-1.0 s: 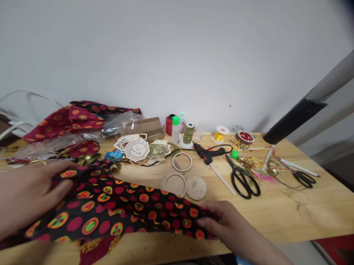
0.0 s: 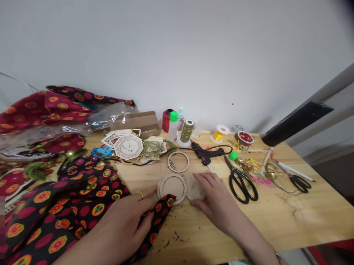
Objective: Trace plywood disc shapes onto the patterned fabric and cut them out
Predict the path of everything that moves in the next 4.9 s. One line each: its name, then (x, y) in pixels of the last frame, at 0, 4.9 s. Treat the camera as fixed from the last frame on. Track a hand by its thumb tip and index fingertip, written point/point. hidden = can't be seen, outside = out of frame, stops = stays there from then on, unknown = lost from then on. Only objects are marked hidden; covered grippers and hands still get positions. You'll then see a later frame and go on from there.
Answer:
black patterned fabric: (77, 206) (52, 219)
smaller scuffed plywood disc: (195, 188) (160, 202)
white pen: (295, 172) (285, 163)
left hand: (150, 211)/(167, 200) (155, 213)/(152, 185)
right hand: (196, 199)/(193, 176) (249, 170)/(244, 174)

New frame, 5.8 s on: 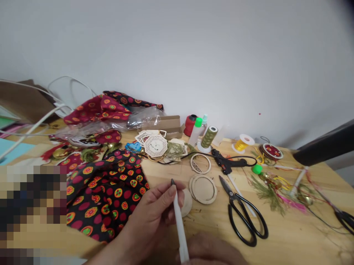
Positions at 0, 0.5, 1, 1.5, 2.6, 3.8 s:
smaller scuffed plywood disc: (184, 202) (184, 202) (184, 202) (184, 202) (184, 202) (178, 192)
plain plywood ring with loop: (204, 189) (204, 189) (204, 189) (204, 189) (204, 189) (220, 191)
white pen: (180, 225) (178, 229) (176, 227) (176, 224) (228, 215) (228, 220)
large black scissors: (243, 211) (243, 211) (243, 211) (241, 209) (295, 209) (295, 209)
left hand: (178, 187)/(183, 187) (179, 197)/(186, 199) (177, 193)/(182, 192) (179, 192)/(178, 189) (171, 210)/(175, 192) (172, 201)/(169, 173)

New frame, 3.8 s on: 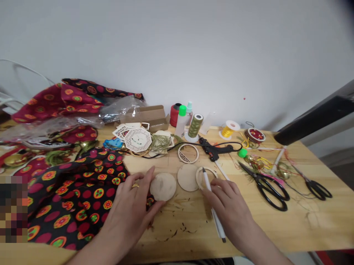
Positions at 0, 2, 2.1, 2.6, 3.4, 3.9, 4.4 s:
smaller scuffed plywood disc: (163, 186) (163, 178) stops
larger plain plywood disc: (188, 177) (166, 216) (164, 211) (166, 207) (170, 197) (174, 200) (168, 195)
plain plywood ring with loop: (207, 179) (213, 189) (213, 189) (213, 189) (205, 204) (196, 215) (184, 208)
white pen: (214, 206) (222, 224) (223, 215) (219, 211) (263, 209) (222, 190) (213, 209)
left hand: (159, 196)/(154, 168) (152, 188)/(178, 189) (150, 184)/(175, 185) (156, 183)/(173, 182) (161, 177)/(180, 176) (164, 178)/(182, 178) (157, 175)/(177, 172)
right hand: (210, 196)/(202, 193) (205, 213)/(203, 212) (216, 207)/(209, 206) (216, 202)/(209, 204) (226, 186)/(232, 188) (206, 188)/(210, 179) (188, 238)/(201, 201)

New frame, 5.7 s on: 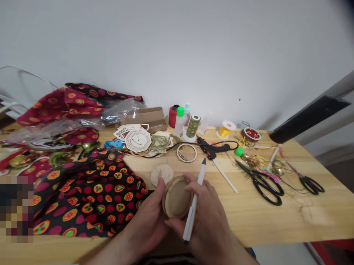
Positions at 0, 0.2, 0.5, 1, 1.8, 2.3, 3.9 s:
larger plain plywood disc: (176, 197) (177, 197) (178, 198) (178, 197) (182, 204) (188, 202) (204, 182)
plain plywood ring with loop: (179, 197) (179, 197) (179, 198) (180, 197) (182, 205) (188, 202) (204, 182)
white pen: (195, 201) (194, 200) (193, 200) (192, 198) (211, 188) (216, 186) (233, 180)
left hand: (167, 177)/(184, 181) (167, 177)/(185, 180) (168, 178)/(186, 181) (166, 179)/(190, 183) (173, 182)/(196, 192) (183, 190)/(179, 178) unknown
right hand: (177, 215)/(185, 192) (177, 215)/(184, 194) (176, 215)/(183, 192) (176, 213)/(182, 190) (194, 186)/(198, 183) (198, 183)/(202, 181) (215, 172)/(222, 169)

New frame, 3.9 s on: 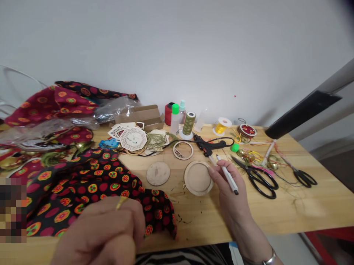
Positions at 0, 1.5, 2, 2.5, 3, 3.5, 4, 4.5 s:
black patterned fabric: (86, 191) (86, 191) (86, 191) (86, 191) (86, 191) (86, 191) (86, 191) (94, 194)
larger plain plywood disc: (199, 178) (182, 187) (189, 187) (182, 196) (177, 192) (168, 190) (133, 197) (163, 212)
plain plywood ring with loop: (199, 178) (183, 187) (189, 187) (183, 196) (194, 186) (207, 184) stops
white pen: (227, 175) (201, 188) (200, 186) (204, 195) (215, 186) (219, 183) (194, 208) (196, 201)
right hand: (210, 168)/(217, 166) (181, 207)/(190, 183) (187, 204)/(190, 183) (182, 223)/(194, 188) (194, 207)/(208, 183) (212, 191)/(212, 181) (184, 204)/(184, 206) (195, 202)/(189, 205)

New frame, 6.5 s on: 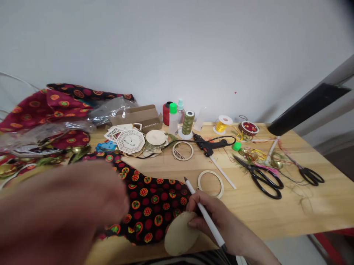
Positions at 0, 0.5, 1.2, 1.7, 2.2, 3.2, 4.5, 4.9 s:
black patterned fabric: (119, 193) (119, 193) (104, 200) (110, 196) stops
larger plain plywood disc: (182, 233) (182, 233) (182, 234) (185, 239) (189, 193) (186, 196) (178, 199) (177, 199)
white pen: (206, 214) (206, 213) (206, 214) (209, 216) (212, 181) (207, 184) (207, 208) (217, 213)
right hand: (192, 223)/(192, 216) (193, 223)/(193, 216) (192, 225)/(193, 216) (195, 226)/(197, 216) (200, 188)/(203, 175) (192, 187)/(195, 180) (200, 203)/(196, 199) (209, 207)/(202, 207)

